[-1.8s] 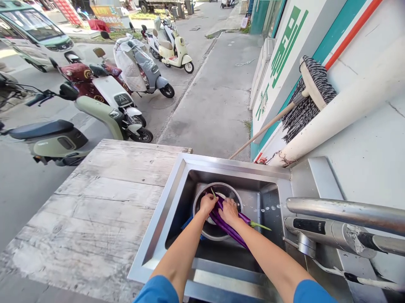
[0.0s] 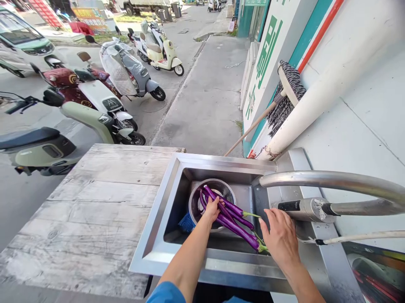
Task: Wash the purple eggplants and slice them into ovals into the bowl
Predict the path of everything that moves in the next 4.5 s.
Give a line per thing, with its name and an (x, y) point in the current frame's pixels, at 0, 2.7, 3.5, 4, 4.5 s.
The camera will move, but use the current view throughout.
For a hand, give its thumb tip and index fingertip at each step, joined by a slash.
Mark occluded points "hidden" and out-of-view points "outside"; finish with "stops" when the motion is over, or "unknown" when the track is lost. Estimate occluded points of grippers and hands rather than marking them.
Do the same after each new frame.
bunch of purple eggplants: (229, 217) (230, 215) (226, 219) (235, 213) (238, 213)
left hand: (220, 196)/(216, 196) (215, 194)/(217, 191) (208, 193)/(216, 194) (217, 181)/(219, 181) (231, 173)/(229, 167)
right hand: (261, 220)/(263, 215) (221, 198)/(220, 193) (210, 198)/(216, 199) (228, 196)/(225, 192) (233, 209)/(230, 199)

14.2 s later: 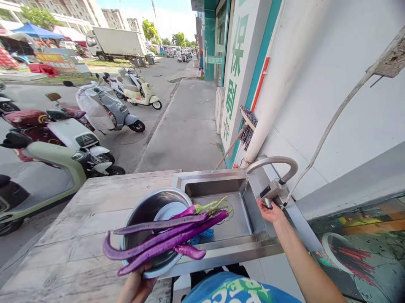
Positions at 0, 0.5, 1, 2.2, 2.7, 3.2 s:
stainless steel bowl: (172, 223) (171, 222) (180, 224) hidden (234, 256) outside
bunch of purple eggplants: (182, 230) (180, 227) (187, 229) (199, 241) (240, 284) outside
right hand: (270, 202)/(261, 198) (270, 203)/(264, 197) (270, 204)/(268, 203) (200, 272)/(193, 222) outside/(235, 259) unknown

